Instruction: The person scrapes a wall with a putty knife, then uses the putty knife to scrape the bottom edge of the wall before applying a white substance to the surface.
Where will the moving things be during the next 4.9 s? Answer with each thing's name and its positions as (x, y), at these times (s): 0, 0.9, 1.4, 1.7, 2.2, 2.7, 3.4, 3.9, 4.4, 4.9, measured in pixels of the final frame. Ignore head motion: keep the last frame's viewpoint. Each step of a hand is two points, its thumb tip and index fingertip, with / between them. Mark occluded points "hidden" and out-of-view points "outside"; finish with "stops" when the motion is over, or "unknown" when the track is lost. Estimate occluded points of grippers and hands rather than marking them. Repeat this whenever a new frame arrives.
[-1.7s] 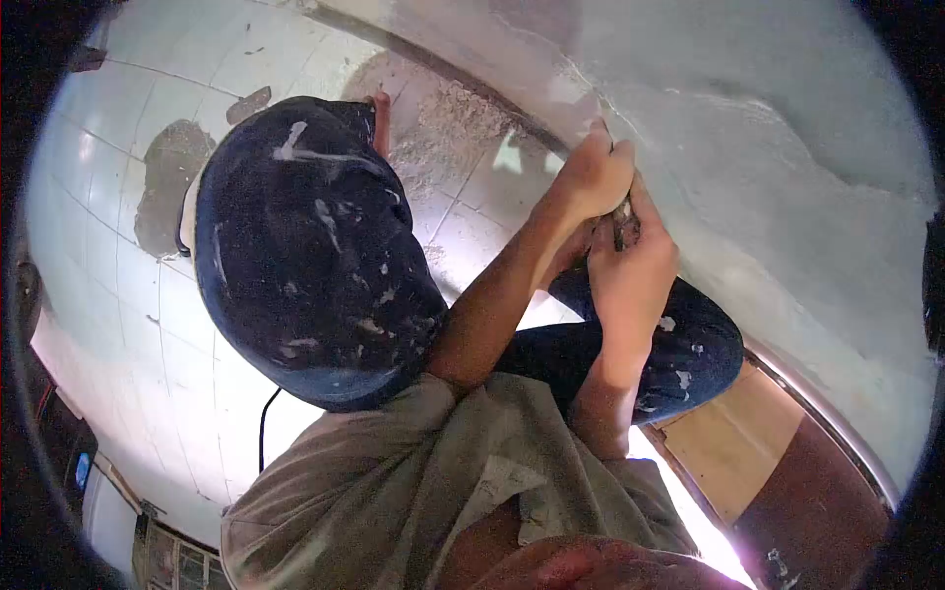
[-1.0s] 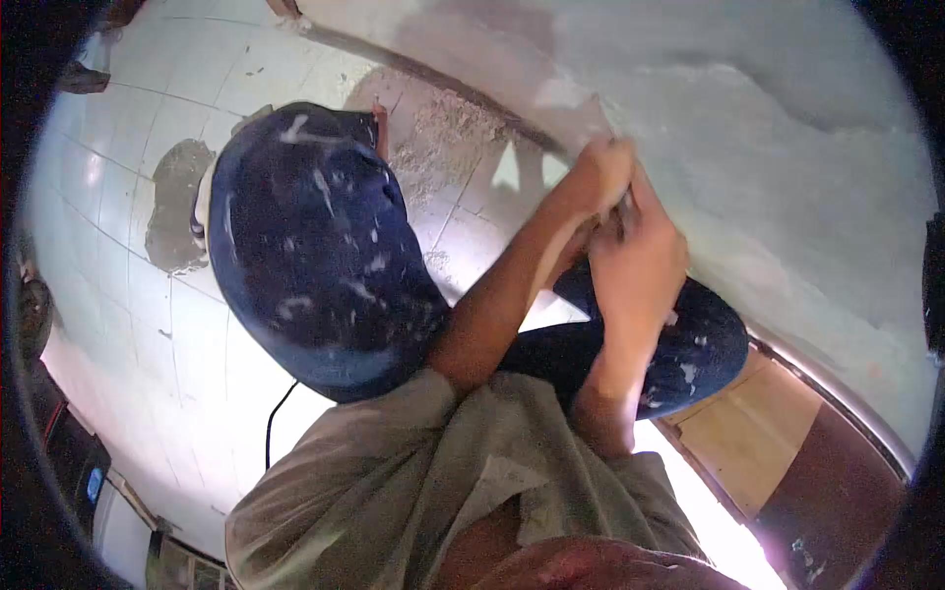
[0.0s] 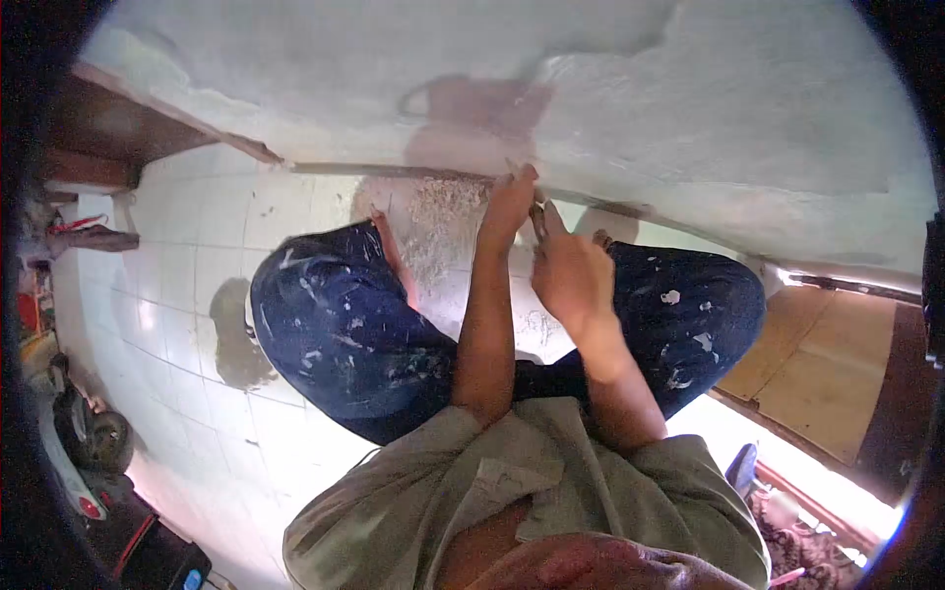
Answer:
putty knife with green and black handle: (537, 214) (618, 291) (688, 271) (764, 270) (797, 273) (790, 255) (821, 301) (861, 266) (852, 237) (854, 232)
small scraper with brown tubular handle: (520, 180) (504, 190) (646, 231) (758, 334) (757, 298) (758, 279) (835, 257) (877, 243) hidden hidden
left hand: (531, 170)/(537, 187) (474, 145)/(482, 154) (478, 218)/(571, 120) (790, 384)/(810, 290) (382, 315)/(329, 273) (543, 313)/(541, 241) (836, 332)/(825, 274) (879, 277)/(881, 217) (833, 216)/(868, 237) (841, 216)/(869, 229)
right hand: (544, 250)/(549, 208) (635, 340)/(639, 292) (683, 336)/(694, 304) (712, 334)/(729, 302) (748, 328)/(759, 326) (757, 310)/(753, 290) (776, 360)/(790, 329) (835, 298)/(836, 293) (836, 267)/(854, 262) (836, 260)/(858, 249)

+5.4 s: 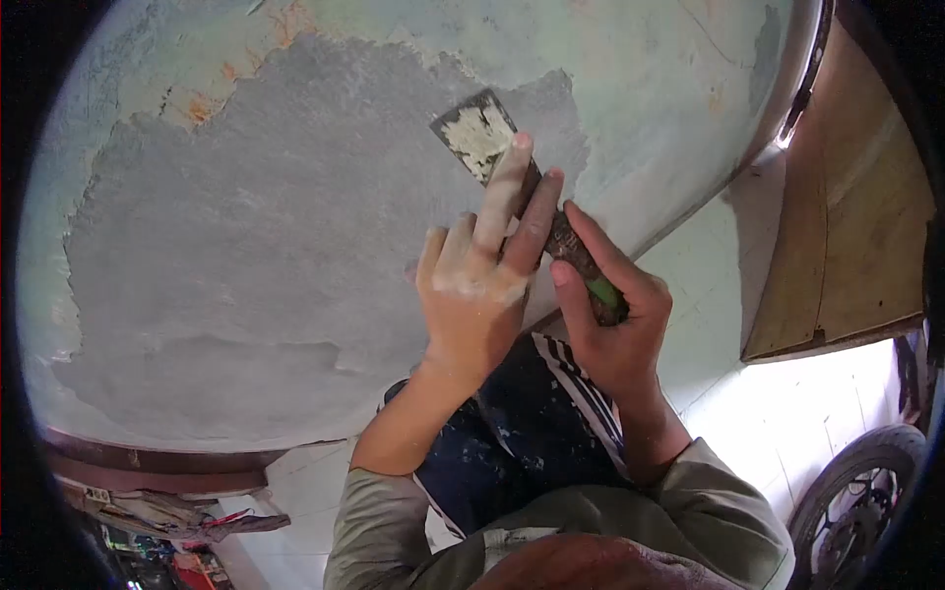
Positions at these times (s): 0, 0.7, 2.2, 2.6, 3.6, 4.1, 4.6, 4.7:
putty knife with green and black handle: (537, 208) (543, 211) (506, 200) (491, 188) (492, 196) (477, 180) (483, 177) (490, 177)
small scraper with brown tubular handle: hidden hidden (406, 266) (404, 262) (396, 265) stops
left hand: (519, 220)/(546, 172) (530, 233)/(550, 182) (506, 217)/(510, 171) (506, 219)/(499, 173) (500, 212)/(491, 170) (487, 196)/(472, 138) (494, 205)/(479, 157) (499, 206)/(482, 159)
right hand: (557, 262)/(569, 203) (558, 258)/(567, 200) (524, 262)/(531, 201) (508, 264)/(514, 194) (496, 252)/(519, 179) (483, 249)/(500, 170) (500, 247)/(515, 177) (509, 246)/(524, 172)

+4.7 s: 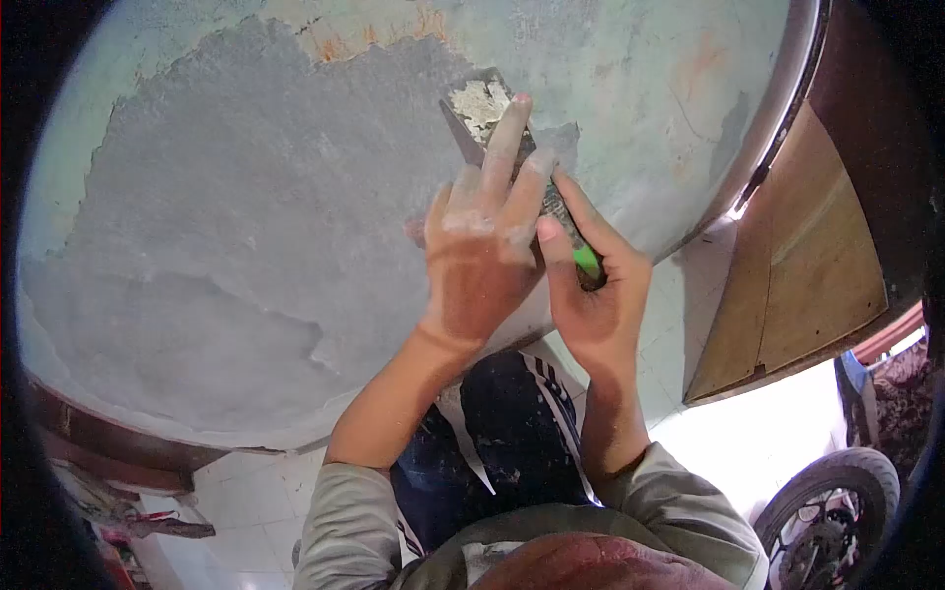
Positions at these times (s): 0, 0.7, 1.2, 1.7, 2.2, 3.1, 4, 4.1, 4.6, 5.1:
putty knife with green and black handle: (537, 177) (517, 170) (466, 162) (458, 139) (373, 168) (362, 254) (356, 220) (341, 197) (354, 224) (358, 219)
small scraper with brown tubular handle: (440, 232) (422, 237) (378, 249) (370, 234) (339, 263) (291, 312) (285, 325) stops
left hand: (536, 200)/(534, 164) (519, 201)/(519, 164) (479, 191)/(464, 136) (469, 176)/(462, 123) (395, 196)/(377, 137) (366, 255)/(338, 176) (354, 255)/(329, 182) (342, 241)/(312, 171) (356, 268)/(327, 174) (351, 256)/(332, 171)
right hand: (546, 224)/(559, 179) (526, 217)/(542, 169) (477, 218)/(490, 162) (460, 199)/(476, 139) (394, 233)/(401, 159) (396, 349)/(396, 259) (367, 291)/(371, 207) (359, 280)/(358, 193) (372, 304)/(380, 222) (380, 298)/(385, 215)

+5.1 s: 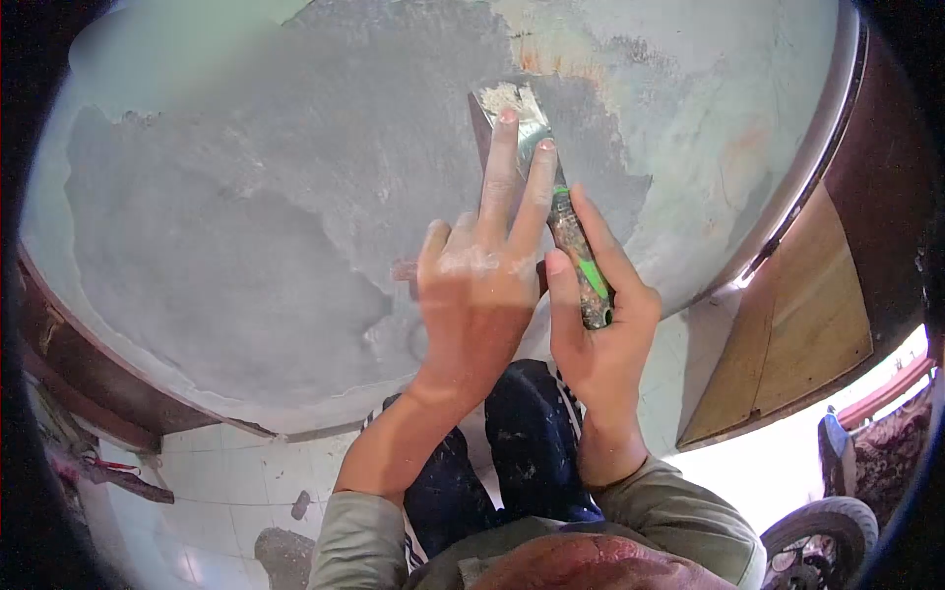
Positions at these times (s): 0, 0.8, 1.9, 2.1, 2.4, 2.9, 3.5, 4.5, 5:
putty knife with green and black handle: (554, 193) (560, 187) (522, 103) (533, 124) (564, 176) (587, 164) (609, 204) (621, 219) (632, 307)
small scraper with brown tubular handle: (427, 271) (433, 275) (394, 226) (406, 239) (443, 262) (463, 238) (494, 256) (514, 269) (548, 286)
left hand: (521, 224)/(543, 151) (518, 221)/(540, 153) (498, 162)/(514, 75) (506, 183)/(520, 94) (531, 218)/(557, 147) (559, 214)/(583, 153) (579, 223)/(604, 164) (584, 252)/(612, 198) (554, 283)/(561, 249)
right hand: (559, 258)/(583, 196) (557, 246)/(580, 183) (533, 170)/(554, 103) (537, 194)/(559, 124) (564, 230)/(585, 172) (590, 221)/(611, 166) (612, 245)/(627, 199) (625, 257)/(638, 215) (631, 344)/(638, 321)

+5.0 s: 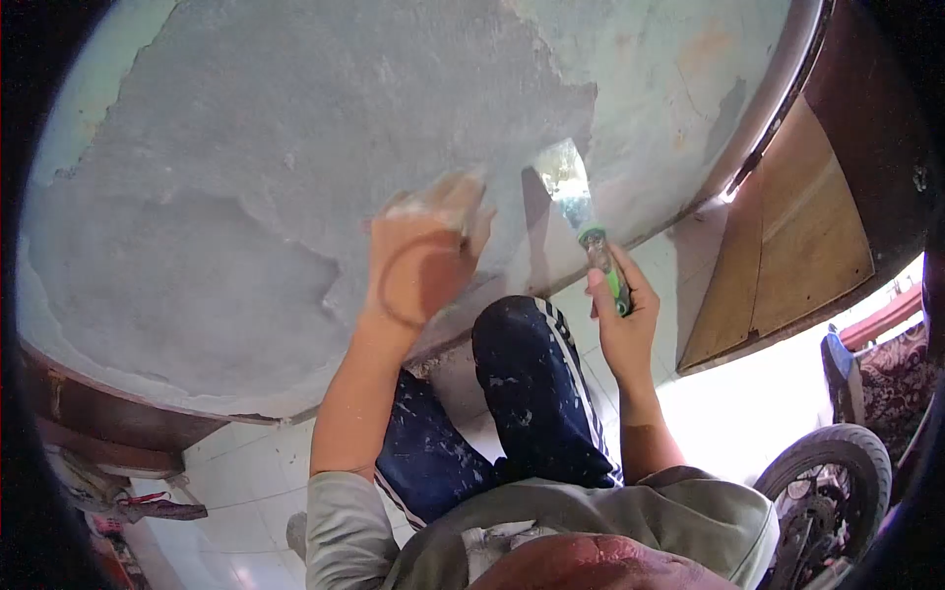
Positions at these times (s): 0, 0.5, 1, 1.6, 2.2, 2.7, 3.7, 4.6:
putty knife with green and black handle: (589, 232) (530, 199) (565, 190) (572, 169) (570, 169) (565, 167) (563, 146) (549, 135)
small scraper with brown tubular handle: (478, 222) (517, 234) (552, 213) (564, 194) (565, 193) (557, 188) (549, 167) (534, 157)
left hand: (486, 218)/(487, 178) (563, 218)/(555, 197) (588, 192)/(575, 160) (599, 176)/(591, 147) (588, 163)/(586, 137) (589, 157)/(590, 137) (582, 130)/(591, 123) (574, 114)/(589, 110)
right hand: (592, 273)/(600, 247) (545, 251)/(561, 205) (572, 240)/(588, 199) (577, 220)/(597, 179) (583, 212)/(593, 172) (567, 210)/(586, 165) (574, 188)/(580, 140) (565, 177)/(577, 122)

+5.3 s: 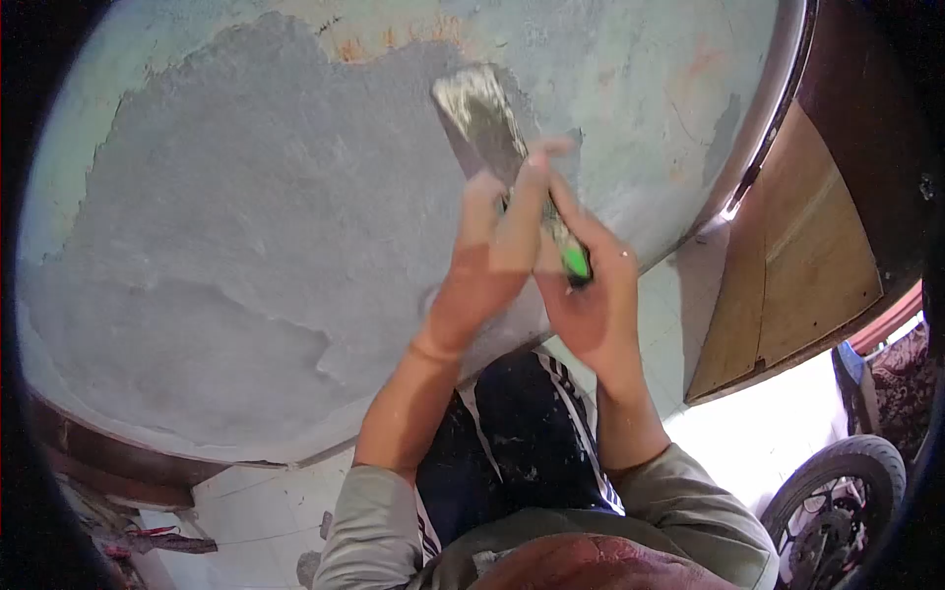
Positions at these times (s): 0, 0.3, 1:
left hand: (542, 163)/(574, 157) (540, 158)/(567, 152) (515, 149)/(539, 134)

